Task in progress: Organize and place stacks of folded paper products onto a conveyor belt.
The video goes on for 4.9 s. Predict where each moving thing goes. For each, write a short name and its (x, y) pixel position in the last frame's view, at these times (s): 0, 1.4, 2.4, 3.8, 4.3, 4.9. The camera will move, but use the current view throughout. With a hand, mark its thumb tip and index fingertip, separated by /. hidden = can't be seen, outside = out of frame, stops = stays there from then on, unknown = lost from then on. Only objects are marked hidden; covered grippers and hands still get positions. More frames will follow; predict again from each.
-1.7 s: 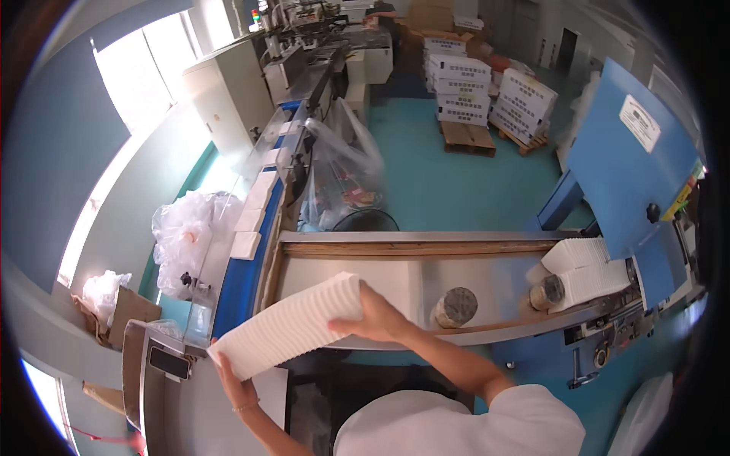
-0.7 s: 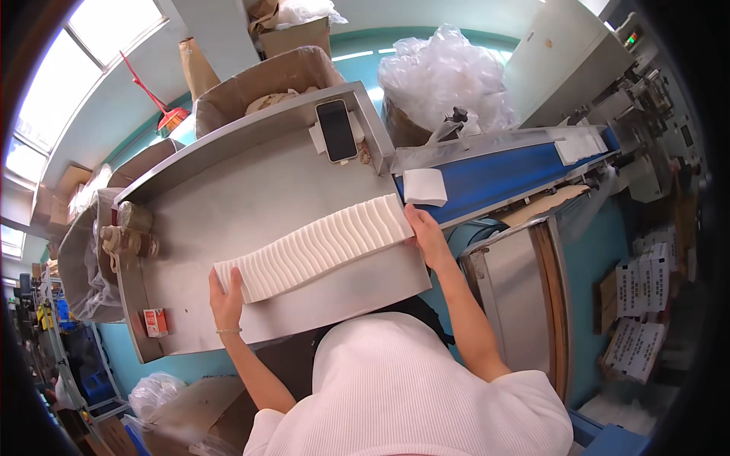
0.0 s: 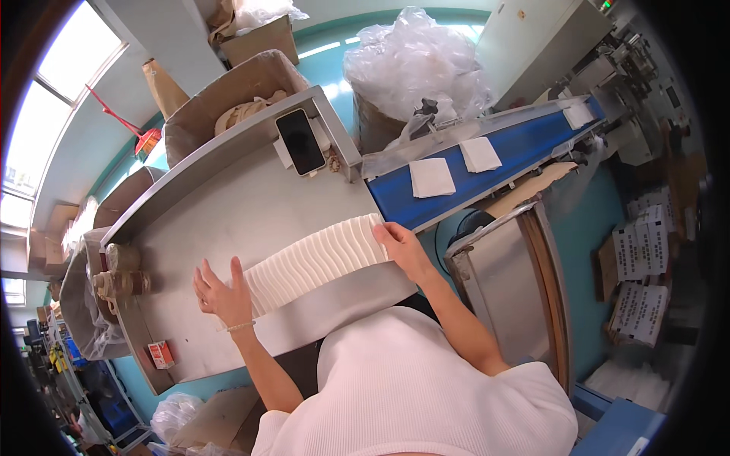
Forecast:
long stack of folded white napkins: (310, 262) (300, 266) (295, 262) (298, 266) (308, 264) (307, 261)
left hand: (235, 263)/(203, 262) (199, 244)/(197, 242) (209, 289)/(204, 284) (211, 285)/(228, 277) (225, 278)/(241, 275) (226, 279)/(239, 279)
right hand: (375, 233)/(375, 230) (377, 246)/(366, 253) (375, 244)/(369, 242) (362, 241)/(361, 234) (370, 232)/(370, 229) (376, 239)/(369, 248)

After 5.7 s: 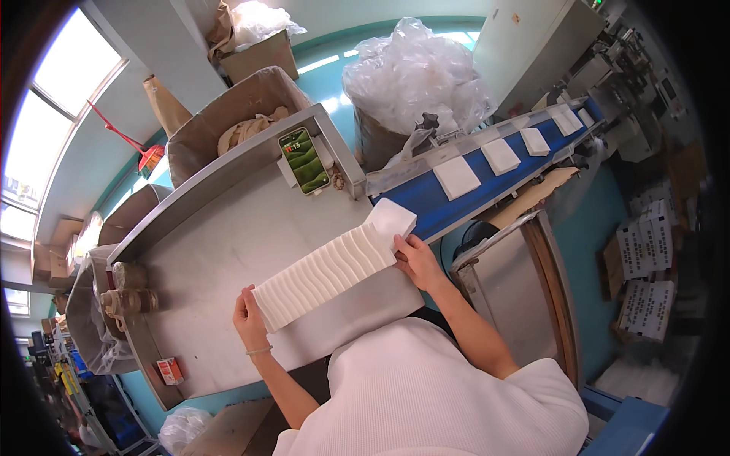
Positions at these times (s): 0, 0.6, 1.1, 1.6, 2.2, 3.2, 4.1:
left hand: (245, 291)/(253, 289) (250, 290)/(244, 284) (259, 286)/(236, 281) (267, 285)/(240, 280) (271, 284)/(242, 278) (283, 283)/(246, 280) (293, 286)/(253, 277)
right hand: (391, 241)/(386, 243) (382, 258)/(378, 254) (363, 255)/(356, 258) (362, 267)/(358, 274) (365, 257)/(360, 261) (367, 258)/(362, 258) (360, 252)/(379, 234)

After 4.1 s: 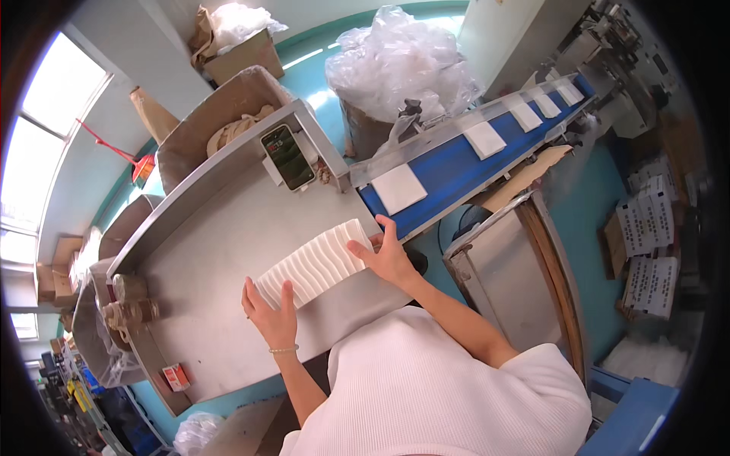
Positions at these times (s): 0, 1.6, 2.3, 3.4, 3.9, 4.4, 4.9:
long stack of folded white napkins: (316, 262) (324, 263) (326, 265) (323, 265) (326, 264) (326, 264) (331, 262)
left hand: (287, 284)/(247, 278) (297, 280)/(257, 272) (315, 280)/(267, 266) (319, 279)/(271, 265) (328, 278)/(279, 262) (345, 277)/(293, 256) (343, 273)/(296, 252)
right hand: (352, 246)/(371, 227) (373, 234)/(372, 233) (364, 238)/(362, 238) (369, 249)/(364, 248) (365, 253)/(358, 254) (359, 254)/(354, 260) (364, 255)/(361, 260)

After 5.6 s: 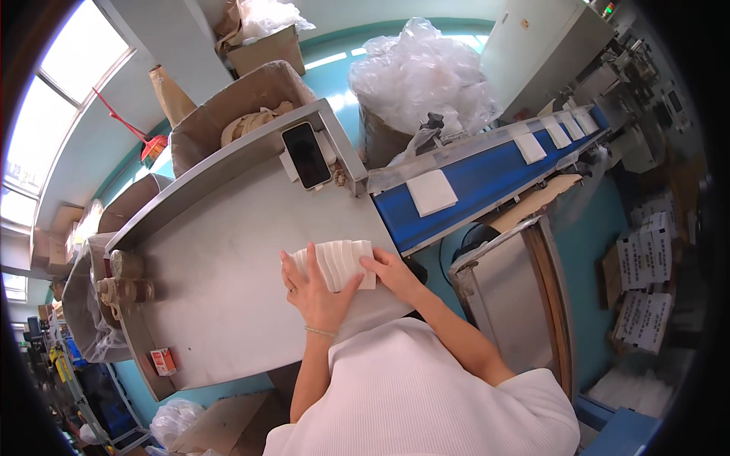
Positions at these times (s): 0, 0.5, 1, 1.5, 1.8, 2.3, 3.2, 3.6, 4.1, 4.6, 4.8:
long stack of folded white napkins: (338, 263) (340, 262) (343, 263) (350, 259) (343, 264) (345, 263) (358, 262) (352, 262) (352, 265) (358, 261) (346, 264)
small bundle of folded napkins: hidden hidden hidden hidden hidden hidden hidden (387, 225) (493, 165) stops
small bundle of folded napkins: hidden hidden hidden hidden hidden hidden hidden hidden (370, 260) (438, 195) (438, 195)
left hand: (356, 278)/(312, 247) (360, 277)/(322, 245) (362, 276)/(327, 245) (365, 276)/(334, 246) (356, 276)/(323, 247) (360, 277)/(318, 246) (374, 281)/(324, 251) (370, 277)/(328, 250) (370, 277)/(327, 251) (372, 274)/(340, 249) (370, 276)/(340, 251)
right hand: (362, 261)/(358, 260) (366, 259)/(362, 256) (363, 259)/(361, 255) (363, 256)/(367, 252) (376, 262)/(370, 264) (370, 261)/(362, 264) (371, 255)/(367, 252) (395, 244)/(386, 243) (378, 271)/(370, 270) (374, 260)/(367, 258) (389, 255)/(382, 254)

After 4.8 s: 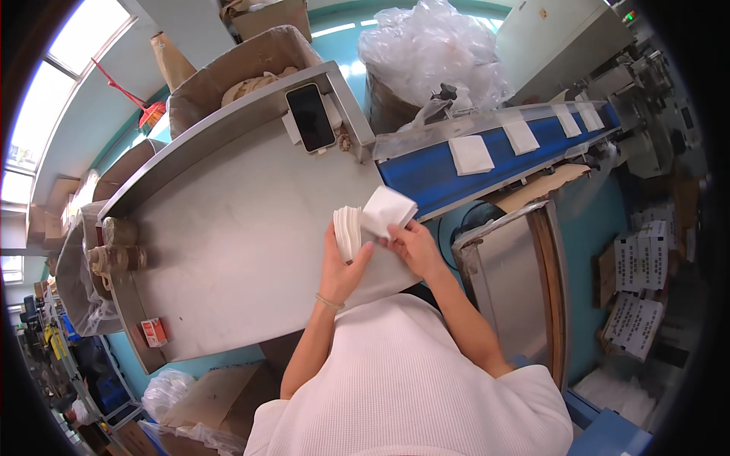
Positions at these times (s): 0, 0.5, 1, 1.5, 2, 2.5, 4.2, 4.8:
long stack of folded white napkins: hidden hidden hidden (529, 450) (529, 450) outside (528, 425) (543, 375)
tape-wrapped cylindrical weight: hidden hidden hidden (522, 384) (522, 384) (535, 384) (548, 400) (548, 400)
small bundle of folded napkins: (388, 212) (522, 129) (522, 129) (522, 129) (522, 129) hidden hidden hidden
small bundle of folded napkins: hidden (378, 229) (473, 145) (473, 145) (473, 145) (473, 145) hidden hidden
small bundle of folded napkins: hidden hidden (391, 188) (450, 155) (450, 155) (450, 155) hidden hidden
left hand: (371, 246)/(341, 218) (369, 242)/(346, 219) (348, 242)/(350, 238) (405, 248)/(405, 240) (506, 331)/(502, 328) (523, 389)/(541, 377) (523, 409)/(530, 392) (528, 315)/(521, 297)
right hand: (391, 225)/(384, 224) (383, 235)/(378, 234) (405, 206)/(398, 208) (384, 279)/(386, 277) (484, 352)/(488, 346) (538, 414)/(539, 415) (525, 454)/outside (529, 394)/(533, 387)

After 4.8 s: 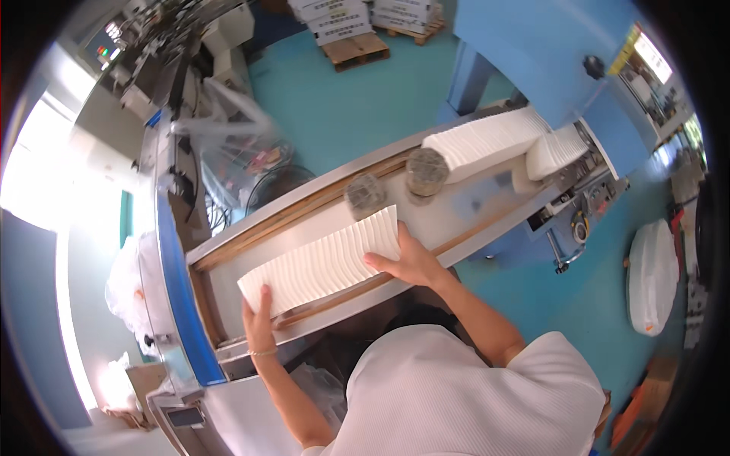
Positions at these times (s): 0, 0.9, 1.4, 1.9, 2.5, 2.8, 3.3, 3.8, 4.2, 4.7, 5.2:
long stack of folded white napkins: (322, 262) (236, 433) (240, 419) (238, 418) (236, 416) (233, 423) (238, 416) (240, 420) (256, 430) (271, 447) (258, 444)
tape-wrapped cylindrical weight: (365, 195) (365, 195) (363, 196) (478, 188) (529, 170) (529, 170) (529, 170) (529, 170) (529, 170) hidden hidden
left hand: (262, 291)/(259, 286) (291, 453)/(296, 451) (282, 420)/(270, 422) (280, 402)/(267, 397) (278, 419)/(270, 412) (281, 442)/(279, 434) (230, 424)/(215, 429) (199, 400)/(194, 402) outside outside outside
right hand: (366, 261)/(385, 225) (203, 396)/(187, 388) (315, 212)/(317, 188) (467, 200)/(491, 167) (333, 314)/(328, 303) (283, 432)/(300, 404) (274, 431)/(297, 417) (274, 424)/(287, 420) (252, 409)/(260, 389) (233, 402)/(245, 403) (222, 391)/(231, 388)

